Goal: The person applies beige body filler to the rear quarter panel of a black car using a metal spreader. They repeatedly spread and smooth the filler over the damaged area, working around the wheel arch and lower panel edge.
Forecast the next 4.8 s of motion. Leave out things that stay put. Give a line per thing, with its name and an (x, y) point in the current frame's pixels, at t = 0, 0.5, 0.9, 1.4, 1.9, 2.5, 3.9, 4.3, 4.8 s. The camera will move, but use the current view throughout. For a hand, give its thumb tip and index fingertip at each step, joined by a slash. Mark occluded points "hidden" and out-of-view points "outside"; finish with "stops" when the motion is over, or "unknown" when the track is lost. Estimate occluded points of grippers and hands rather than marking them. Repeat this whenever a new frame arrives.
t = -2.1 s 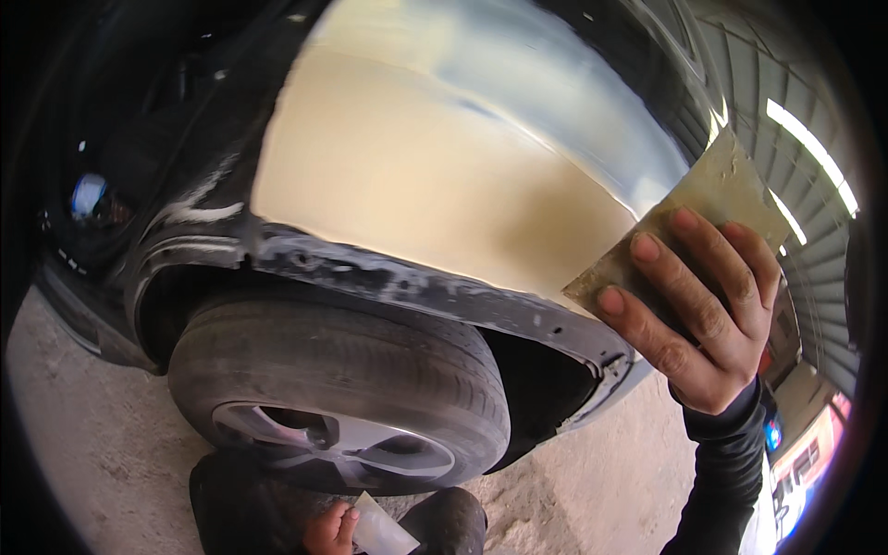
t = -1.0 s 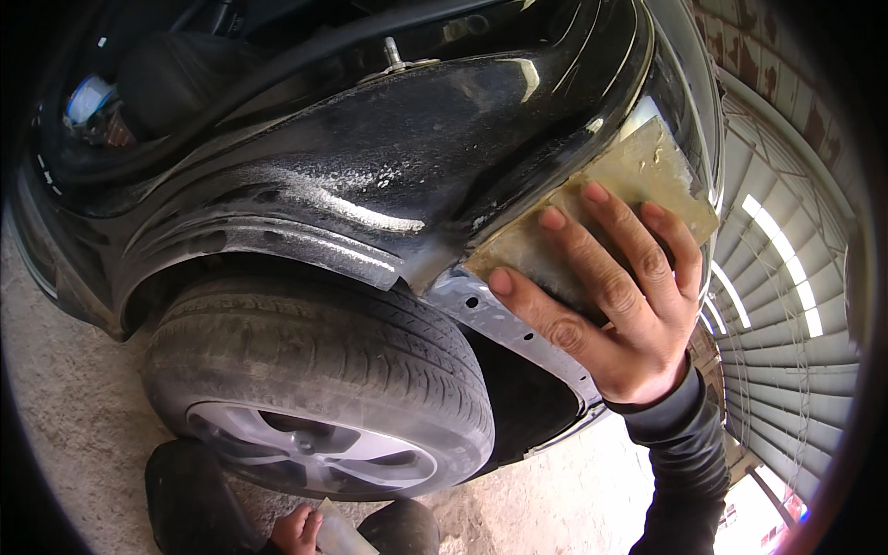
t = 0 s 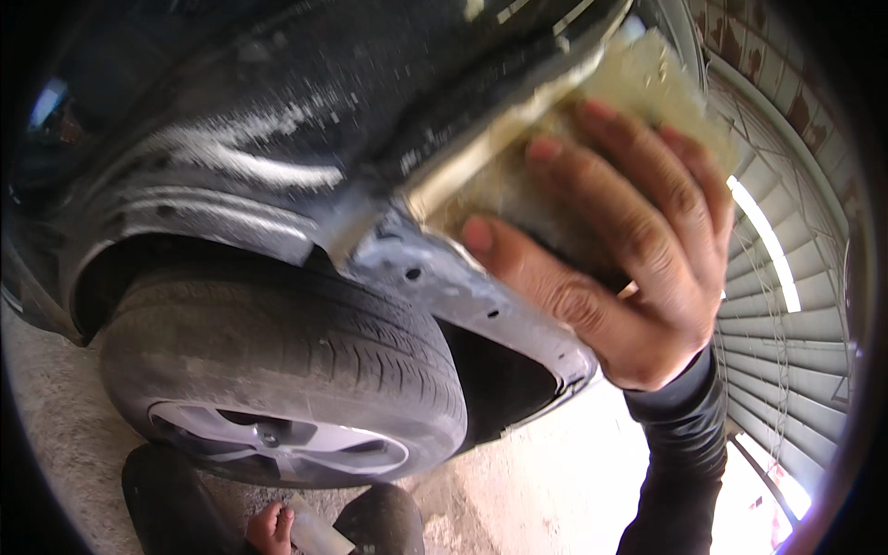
wide metal filler spreader: (586, 173) (617, 251) (626, 283) (631, 309) (633, 329) (629, 345) (602, 380) (604, 417) (512, 504)
metal spreader with filler blob: (315, 529) (313, 539) (310, 532) (307, 532) (302, 531) (304, 529) (297, 527) (310, 527) (435, 522)
left hand: (292, 529)/(286, 504) (282, 511)/(276, 520) (278, 509)/(275, 518) (276, 508)/(272, 517) (274, 513)/(267, 512) (280, 508)/(270, 504) (277, 506)/(268, 502) (288, 503)/(279, 498) (396, 500)/(397, 504)
right hand: (523, 260)/(478, 223) (567, 306)/(555, 280) (585, 328)/(571, 314) (591, 344)/(581, 336) (586, 355)/(584, 349) (589, 364)/(589, 360) (575, 389)/(578, 385) (583, 430)/(590, 418) (540, 516)/(523, 489)

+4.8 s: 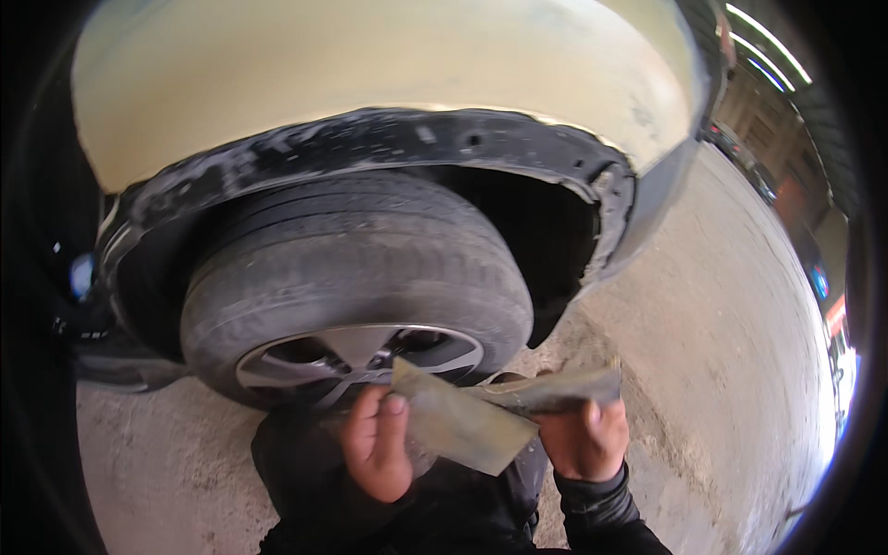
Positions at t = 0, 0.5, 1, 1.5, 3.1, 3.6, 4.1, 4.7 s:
wide metal filler spreader: (548, 391) (494, 412) (733, 220) (134, 5) (668, 32) (690, 63) (703, 102) (714, 137)
metal spreader with filler blob: (458, 422) (417, 431) (406, 427) (430, 442) (420, 438) (426, 434) (428, 437) (421, 429)
left hand: (395, 398)/(408, 404) (345, 406)/(360, 398) (366, 408)/(385, 409) (394, 420)/(401, 418) (390, 420)/(393, 415) (398, 419)/(403, 414) (402, 419)/(406, 418) (407, 429)/(400, 417)
right hand: (592, 410)/(566, 366) (507, 436)/(488, 415) (759, 235)/(752, 208) unknown

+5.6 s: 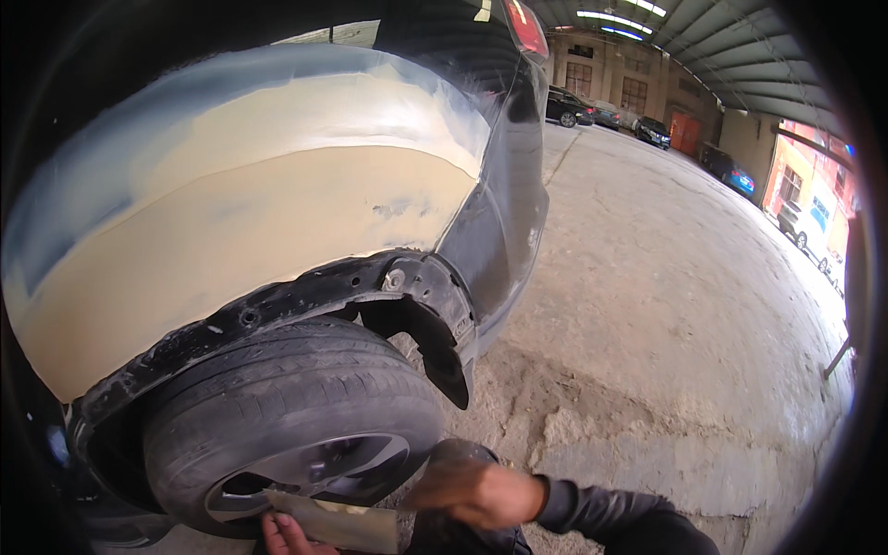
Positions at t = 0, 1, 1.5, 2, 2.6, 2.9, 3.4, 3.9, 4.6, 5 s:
wide metal filler spreader: (409, 511) (564, 161) (563, 175) (548, 212) (517, 264) (434, 409) (504, 290) (548, 203) (538, 208) (510, 255)
metal spreader with filler blob: (337, 523) (340, 541) (345, 545) (352, 546) (354, 549) (347, 548) (311, 549) (332, 546) (333, 548) (338, 551)
left hand: (294, 521)/(284, 504) (305, 545)/(291, 520) (311, 548)/(296, 525) (313, 549)/(301, 525) outside/(303, 529) (308, 547)/(299, 530) (284, 544)/(260, 530) (304, 548)/(283, 529) outside/(286, 530) outside/(290, 532)
right hand: (454, 497)/(416, 491) (548, 179)/(521, 160) (542, 199)/(512, 175) (529, 241)/(499, 209) (503, 299)/(472, 270) (445, 436)/(426, 428) (464, 464)/(433, 454) (551, 170)/(554, 163) (538, 175)/(548, 164) (517, 225)/(531, 210)

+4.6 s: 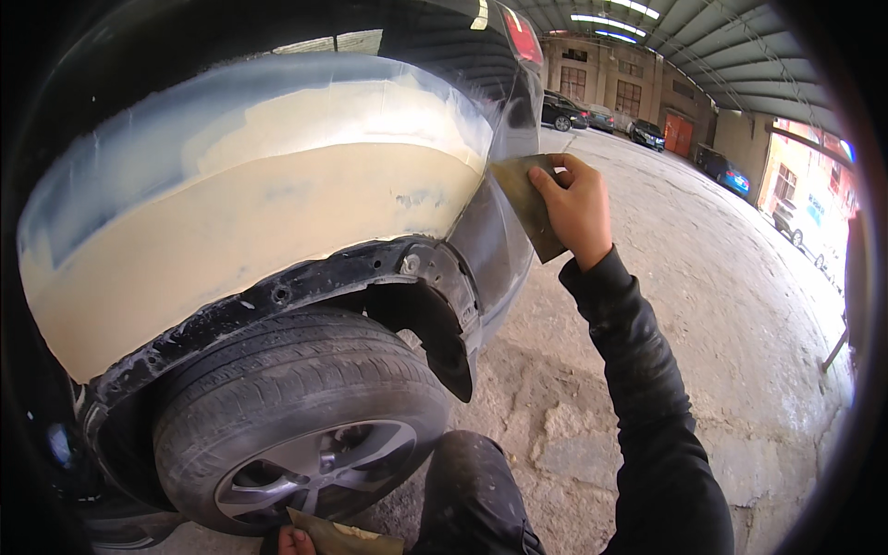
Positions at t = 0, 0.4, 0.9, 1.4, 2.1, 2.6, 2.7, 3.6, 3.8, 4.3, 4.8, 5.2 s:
wide metal filler spreader: (536, 204) (511, 246) (426, 433) (411, 499) (186, 247) (75, 370) (73, 376) (79, 361) (84, 353) (124, 319) (165, 299) (220, 272)
metal spreader with filler blob: (344, 537) (349, 540) (356, 538) (372, 541) (385, 508) (396, 509) (397, 509) (390, 516) stops
left hand: (317, 545)/(298, 520) (320, 546)/(301, 523) (322, 534)/(303, 517) (316, 528)/(326, 520) (346, 503)/(360, 501) (358, 502)/(371, 502) (358, 502)/(372, 503) (354, 506)/(370, 511) stops
right hand: (535, 174)/(543, 164) (517, 218)/(529, 205) (447, 435)/(437, 423) (419, 498)/(411, 495) (241, 311)/(209, 274) (139, 369)/(117, 379) (134, 372)/(113, 380) (137, 361)/(118, 355) (147, 359)/(125, 351) (191, 331)/(169, 330) (228, 319)/(194, 312) (277, 300)/(231, 297)

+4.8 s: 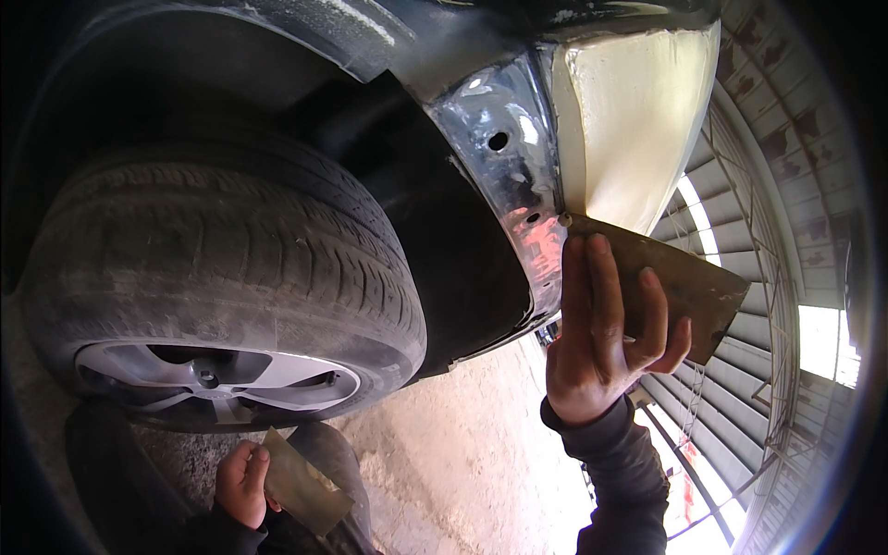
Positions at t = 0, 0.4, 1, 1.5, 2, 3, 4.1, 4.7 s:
wide metal filler spreader: (655, 284) (644, 298) (629, 306) (614, 315) (604, 323) (583, 340) (572, 354) (497, 429)
metal spreader with filler blob: (302, 483) (303, 483) (324, 483) (496, 376) (506, 372) (506, 372) (488, 376) (457, 418)
left hand: (263, 451)/(270, 464) (263, 451)/(268, 464) (292, 451)/(295, 466) (474, 319)/(471, 341) (490, 321)/(489, 339) (495, 323)/(493, 335) (482, 325)/(476, 340) (445, 379)/(433, 391)
right hand: (590, 293)/(574, 249) (589, 308)/(571, 267) (585, 316)/(570, 281) (567, 317)/(561, 290) (555, 321)/(557, 300) (545, 334)/(546, 316) (540, 362)/(547, 335) (498, 446)/(504, 420)

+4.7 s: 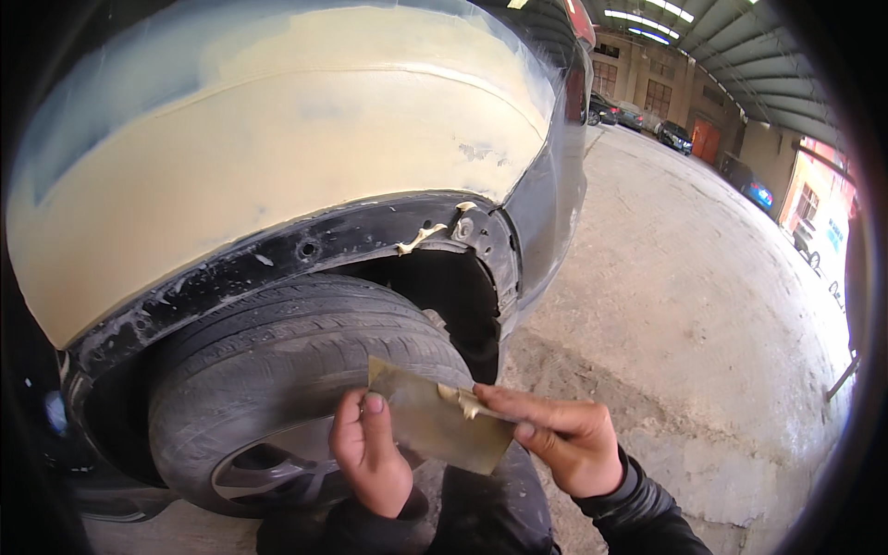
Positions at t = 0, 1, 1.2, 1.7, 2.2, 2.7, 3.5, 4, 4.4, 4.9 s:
wide metal filler spreader: (497, 413) (455, 278) (452, 271) (432, 273) (415, 305) (368, 498) (533, 228) (524, 223) (523, 224) (394, 426)
metal spreader with filler blob: (441, 419) (286, 508) (295, 511) (307, 517) (313, 516) (298, 513) (316, 518) (320, 522) (323, 522) (333, 523)
left hand: (373, 396)/(389, 406) (239, 497)/(224, 474) (249, 501)/(232, 481) (254, 504)/(248, 483) (273, 504)/(253, 485) (241, 501)/(262, 498) (278, 505)/(248, 490) (264, 509)/(260, 490) (281, 511)/(261, 494) (273, 507)/(284, 500)
right hand: (521, 429)/(494, 399) (459, 296)/(469, 263) (450, 294)/(463, 260) (438, 308)/(443, 265) (433, 349)/(423, 307) (410, 528)/(366, 518) (549, 234)/(547, 221) (536, 224)/(534, 213) (536, 227)/(531, 213) (468, 426)/(425, 427)

